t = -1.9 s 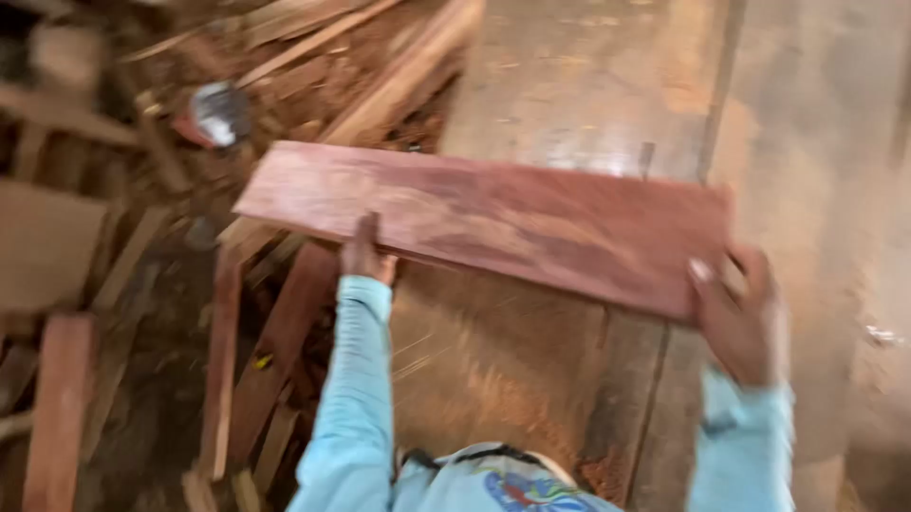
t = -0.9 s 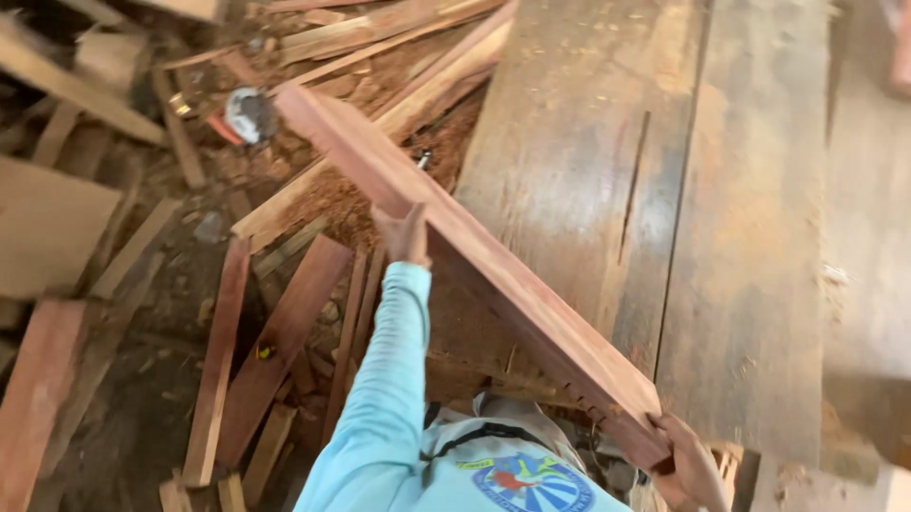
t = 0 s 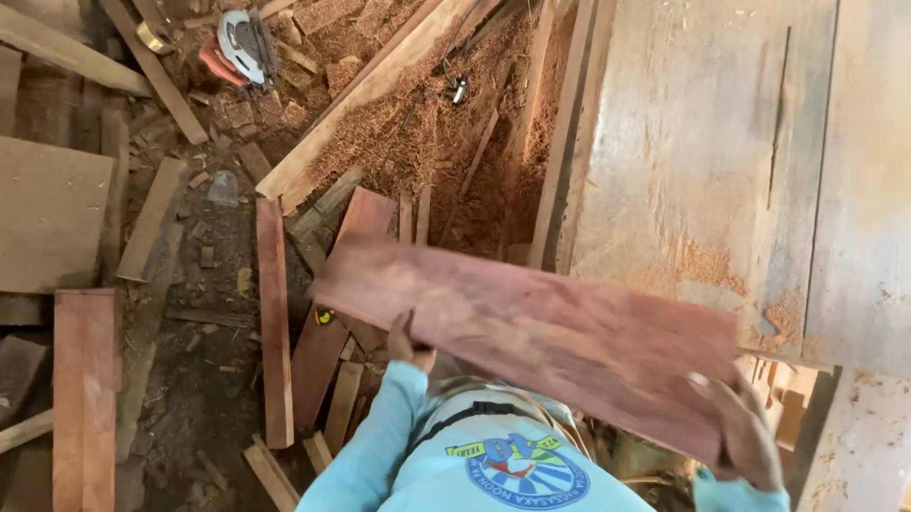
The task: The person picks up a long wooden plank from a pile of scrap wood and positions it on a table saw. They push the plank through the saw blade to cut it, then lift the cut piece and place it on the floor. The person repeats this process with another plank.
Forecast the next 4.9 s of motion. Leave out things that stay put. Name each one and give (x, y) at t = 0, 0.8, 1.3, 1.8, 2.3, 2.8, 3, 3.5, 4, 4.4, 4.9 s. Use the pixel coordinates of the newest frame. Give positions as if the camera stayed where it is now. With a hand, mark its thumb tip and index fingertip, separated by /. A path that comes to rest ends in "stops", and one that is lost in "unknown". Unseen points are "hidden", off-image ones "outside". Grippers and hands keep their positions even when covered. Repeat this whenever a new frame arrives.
short reddish plank with grooves: (527, 338) (434, 264) (512, 36) outside outside outside outside outside outside outside outside
left hand: (403, 309)/(415, 300) (395, 274)/(420, 266) (442, 149)/(449, 158) (326, 77)/(345, 94) outside outside outside outside outside outside outside
right hand: (697, 378)/(701, 348) (482, 298)/(518, 261) (512, 80)/(546, 44) outside outside outside outside outside outside outside outside

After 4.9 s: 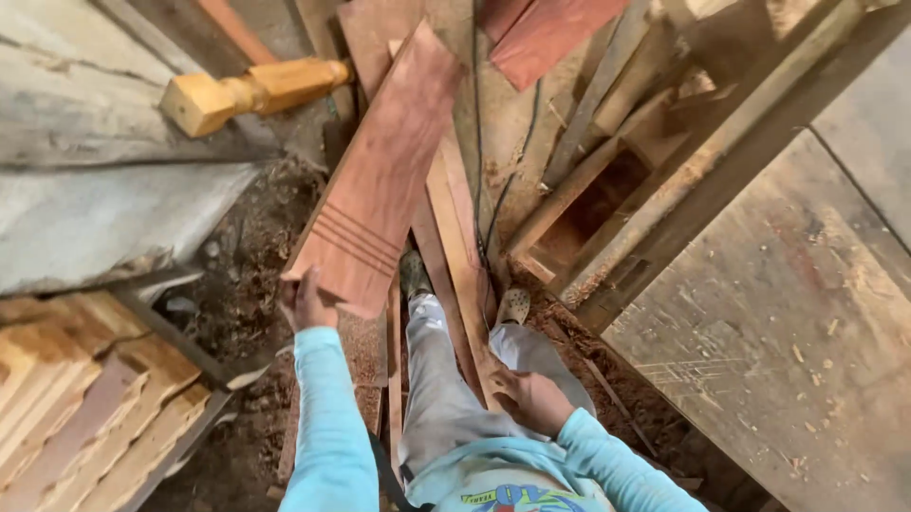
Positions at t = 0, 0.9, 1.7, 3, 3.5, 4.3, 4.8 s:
short reddish plank with grooves: (377, 171) (417, 48) outside outside (810, 9) outside (894, 2)
long reddish-brown plank: hidden hidden outside (767, 148) (750, 205) (765, 198) (773, 196)
left hand: (318, 262)/(310, 260) (383, 30)/outside outside outside outside/(837, 25) (894, 72)/outside (505, 93)/(499, 88)
right hand: (499, 399)/(496, 378) (667, 226)/(682, 211) outside (745, 222)/(792, 204) (726, 256)/(757, 268) (739, 242)/(765, 259) (751, 231)/(780, 251)

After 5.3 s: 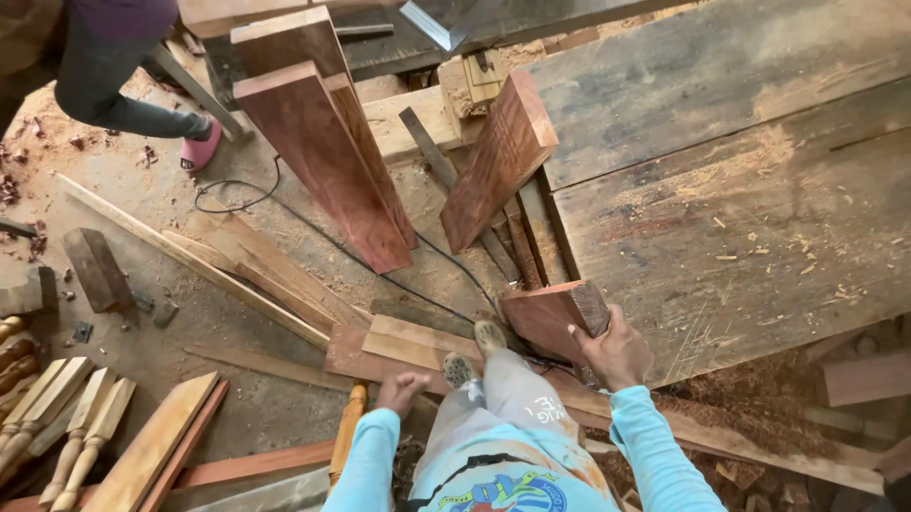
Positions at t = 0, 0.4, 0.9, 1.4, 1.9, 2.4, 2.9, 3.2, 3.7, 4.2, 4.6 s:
long reddish-brown plank: (555, 320) (552, 329) (556, 334) (561, 353) (587, 385) (688, 507) (688, 453) (857, 454) outside outside outside
left hand: (427, 378)/(428, 383) outside unknown
right hand: (572, 327)/(603, 312) (569, 326)/(602, 311) (575, 336)/(607, 319) (582, 379)/(611, 339) (618, 427)/(646, 385) outside outside outside outside outside outside

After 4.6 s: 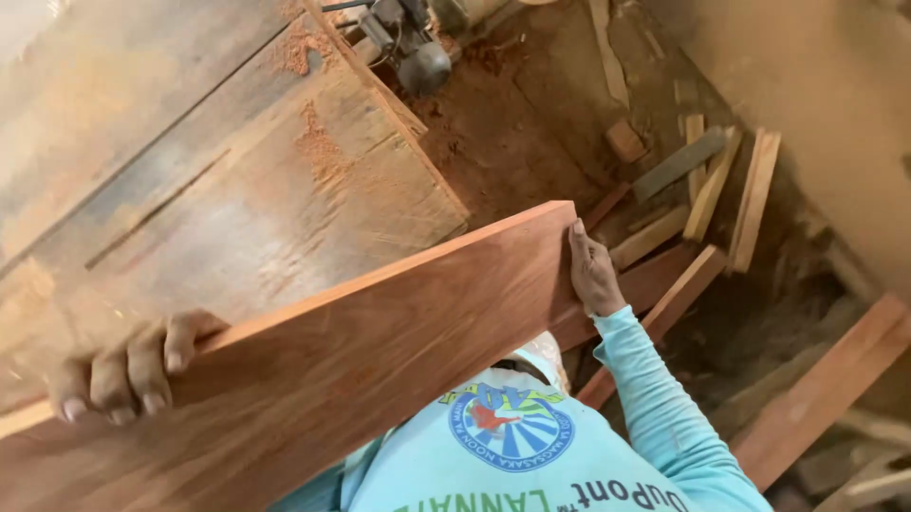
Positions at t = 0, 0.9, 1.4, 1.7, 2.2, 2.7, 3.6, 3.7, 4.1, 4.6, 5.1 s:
long reddish-brown plank: (278, 377) (435, 195) (418, 126) (442, 84) (435, 81) (353, 213) (302, 278) (296, 280) (288, 270) (286, 286) (275, 288)
left hand: (56, 381)/(74, 398) (328, 317)/(342, 295) (394, 309)/(400, 270) (447, 290)/(442, 243) (515, 248)/(468, 217) (430, 282)/(442, 311) (367, 339)/(380, 348) (364, 335)/(375, 343) (348, 314)/(365, 326) (348, 320)/(358, 325) (333, 325)/(343, 330)
right hand: (575, 225)/(557, 251) outside outside outside outside outside (159, 92)/(165, 70) (153, 92)/(144, 75) (219, 74)/(139, 92) (212, 84)/(138, 101) (203, 86)/(131, 107)

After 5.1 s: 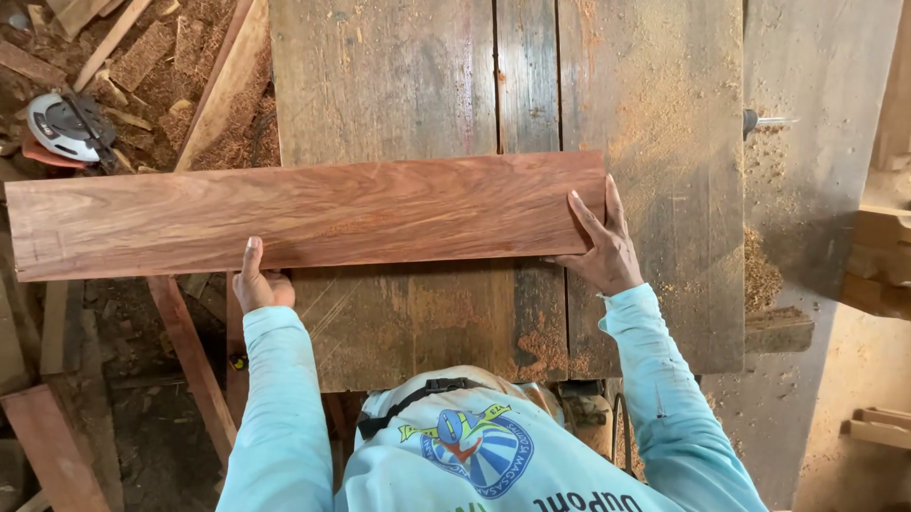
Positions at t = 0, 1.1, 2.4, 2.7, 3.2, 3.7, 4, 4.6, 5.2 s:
long reddish-brown plank: (313, 216) (320, 199) (322, 168) (323, 163) (323, 147) (323, 128) (325, 117) (324, 94) (318, 51)
left hand: (252, 241)/(255, 235) (251, 227)/(251, 221) (249, 198)/(250, 196) (249, 194)/(250, 191) (248, 180)/(248, 180) (246, 164)/(246, 166) (245, 153)/(242, 155) (243, 128)/(241, 134) (238, 84)/(236, 88)
right hand: (555, 263)/(572, 193) (556, 252)/(570, 181) (552, 223)/(569, 150) (553, 217)/(570, 143) (554, 204)/(570, 128) (551, 187)/(570, 109) (550, 178)/(570, 100) (549, 159)/(570, 76) (545, 112)/(569, 23)

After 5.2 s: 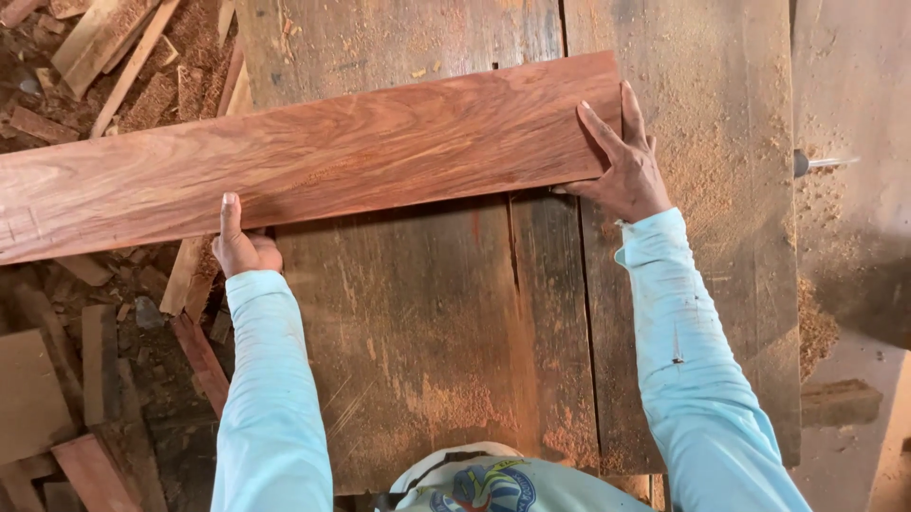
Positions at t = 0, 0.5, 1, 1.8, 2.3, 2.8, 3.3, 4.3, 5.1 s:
long reddish-brown plank: (306, 159) (311, 103) (313, 280) (335, 316) (351, 315) (338, 308) (309, 301) (300, 278) (297, 250)
left hand: (227, 197)/(227, 192) (215, 155)/(220, 155) (238, 308)/(240, 295) (258, 356)/(249, 337) (252, 351)/(252, 334) (249, 351)/(249, 336) (255, 337)/(250, 325) (249, 310)/(248, 302) (243, 282)/(244, 274)
right hand: (560, 196)/(582, 103) (556, 123)/(582, 14) (552, 329)/(588, 264) (568, 364)/(589, 304) (570, 366)/(590, 303) (569, 351)/(590, 288) (566, 334)/(588, 273) (560, 310)/(586, 244) (554, 284)/(584, 214)

